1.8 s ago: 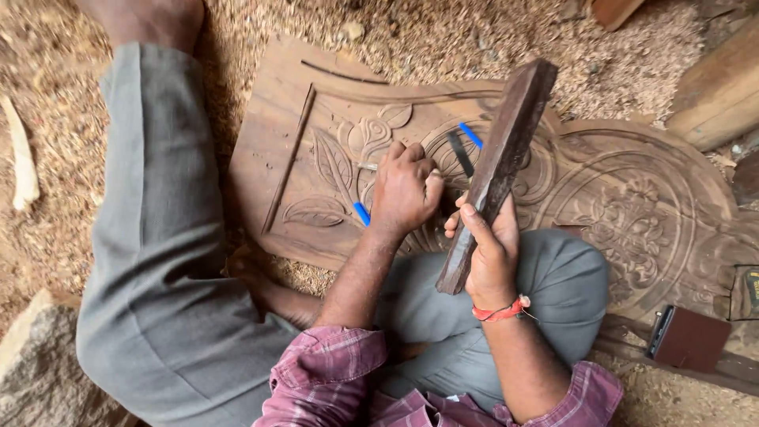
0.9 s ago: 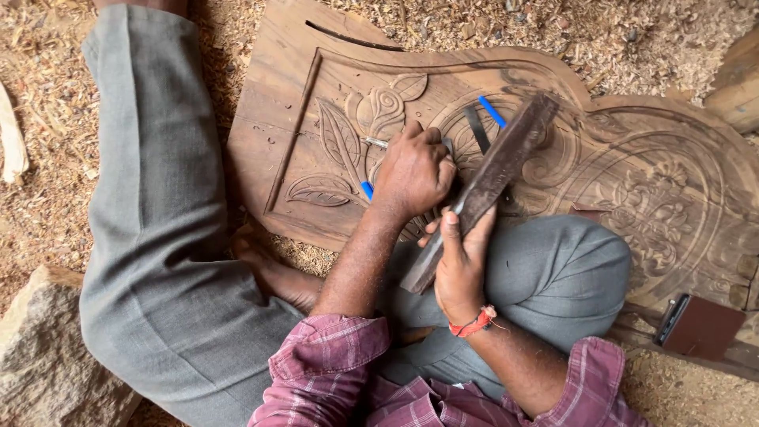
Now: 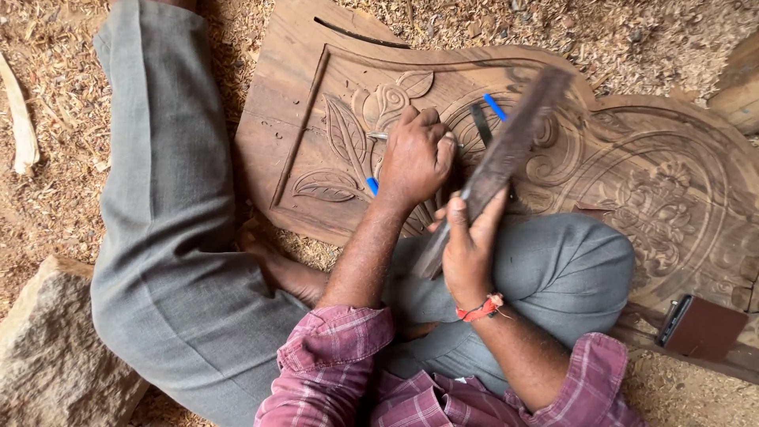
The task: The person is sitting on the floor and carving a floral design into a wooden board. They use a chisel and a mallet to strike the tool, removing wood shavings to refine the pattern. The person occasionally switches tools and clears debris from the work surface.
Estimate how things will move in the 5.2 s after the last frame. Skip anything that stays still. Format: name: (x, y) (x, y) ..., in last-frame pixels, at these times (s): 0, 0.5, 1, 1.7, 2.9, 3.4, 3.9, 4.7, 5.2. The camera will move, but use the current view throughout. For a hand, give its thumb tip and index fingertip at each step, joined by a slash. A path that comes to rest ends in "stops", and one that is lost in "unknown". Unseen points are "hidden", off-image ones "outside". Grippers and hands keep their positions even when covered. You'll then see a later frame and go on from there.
dark wooden mallet stick: (493, 170) (473, 153) (472, 154) (522, 178) (546, 187) (539, 177) (512, 136) (347, 85) (345, 75)
slim metal carving chisel: (412, 140) (409, 127) (409, 125) (323, 178) (319, 199) (312, 193) (314, 121) (323, 106) (326, 97)
left hand: (447, 139)/(443, 146) (441, 117)/(438, 121) (431, 106)/(429, 109) (313, 168)/(306, 154) (330, 213)/(318, 203) (321, 187)/(311, 184) (325, 121)/(305, 111) (329, 106)/(294, 85) (335, 102)/(302, 80)
right hand: (455, 203)/(494, 172) (454, 202)/(501, 157) (462, 197)/(501, 146) (496, 195)/(510, 168) (499, 216)/(505, 205) (510, 194)/(505, 190) (481, 176)/(485, 163) (401, 116)/(368, 64) (371, 81)/(326, 56)

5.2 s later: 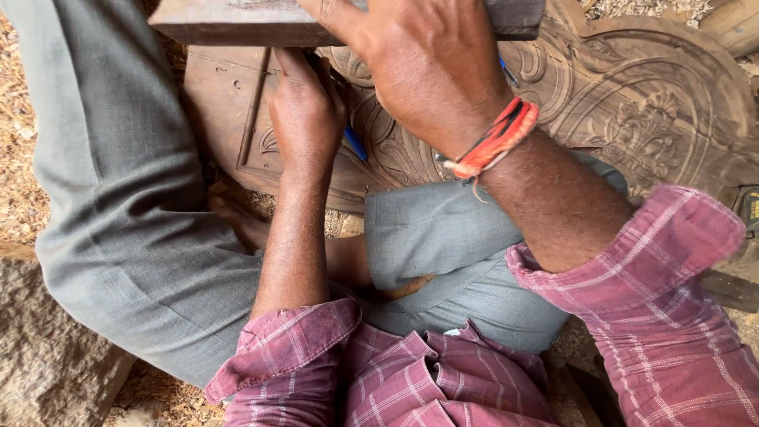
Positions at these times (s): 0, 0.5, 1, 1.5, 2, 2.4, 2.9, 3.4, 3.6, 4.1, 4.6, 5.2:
dark wooden mallet stick: (338, 20) (433, 48) (505, 69) (512, 62) (502, 53) stops
slim metal carving chisel: (313, 57) (319, 52) (249, 40) (294, 75) (329, 0) outside outside (392, 4) (388, 3) (380, 6) (379, 10) (380, 15)
left hand: (323, 61)/(287, 38) (327, 59)/(299, 33) (280, 50)/(262, 31) (319, 86)/(293, 52) (347, 16)/(338, 1) outside (383, 12)/outside (379, 21)/(374, 4) (377, 17)/(376, 4) (374, 9)/outside (372, 16)/outside (377, 15)/outside

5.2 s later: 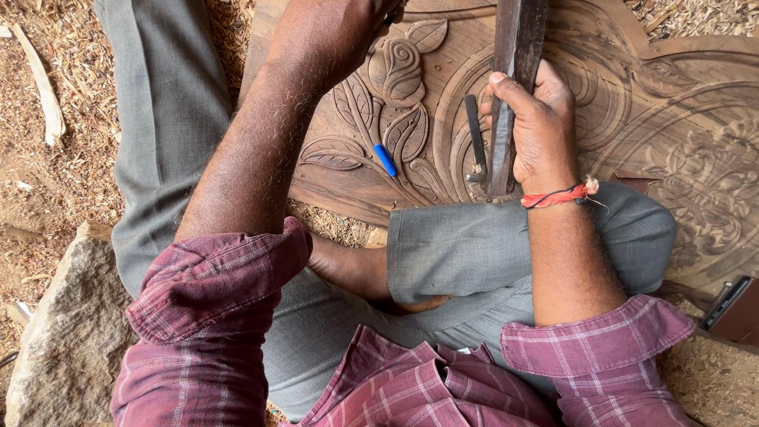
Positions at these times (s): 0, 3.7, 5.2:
dark wooden mallet stick: (516, 59) (504, 49) outside
left hand: (388, 16)/outside (370, 17)/(385, 9) unknown
right hand: (497, 75)/(500, 69) (488, 81)/(530, 19) (502, 22)/outside

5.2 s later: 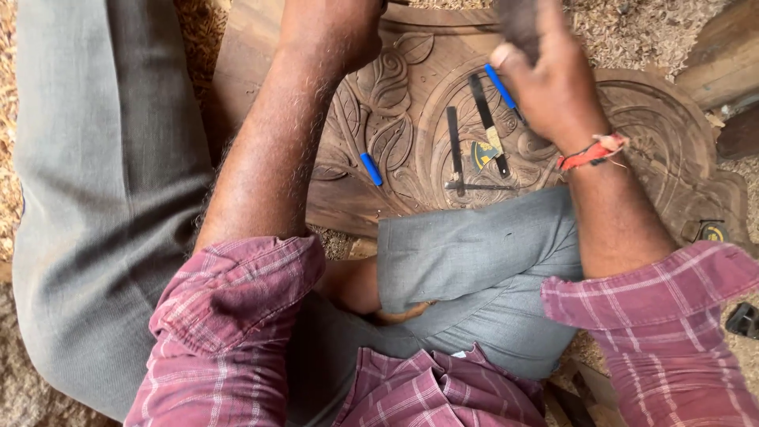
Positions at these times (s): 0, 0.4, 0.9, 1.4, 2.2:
dark wooden mallet stick: (517, 24) (504, 16) (530, 13) (506, 10) (523, 3)
right hand: (496, 57)/outside (504, 50)/outside (500, 36)/outside (502, 40)/outside (501, 26)/outside

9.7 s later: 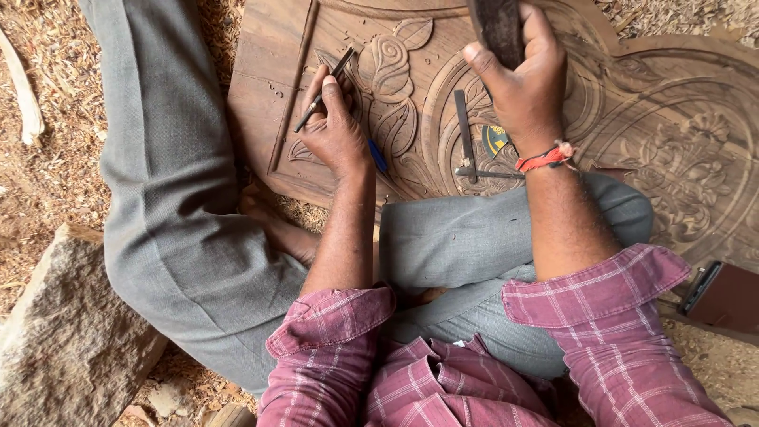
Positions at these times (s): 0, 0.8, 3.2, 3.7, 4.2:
dark wooden mallet stick: (499, 30) (273, 80) hidden hidden outside
slim metal carving chisel: (324, 90) hidden (319, 21) (321, 9) (339, 22)
left hand: (326, 80)/(321, 66) (337, 73)/(326, 66) (317, 24)/(310, 18) (314, 9)/outside (338, 17)/(336, 11)
right hand: (467, 45)/(491, 8) (319, 53)/(275, 44) unknown

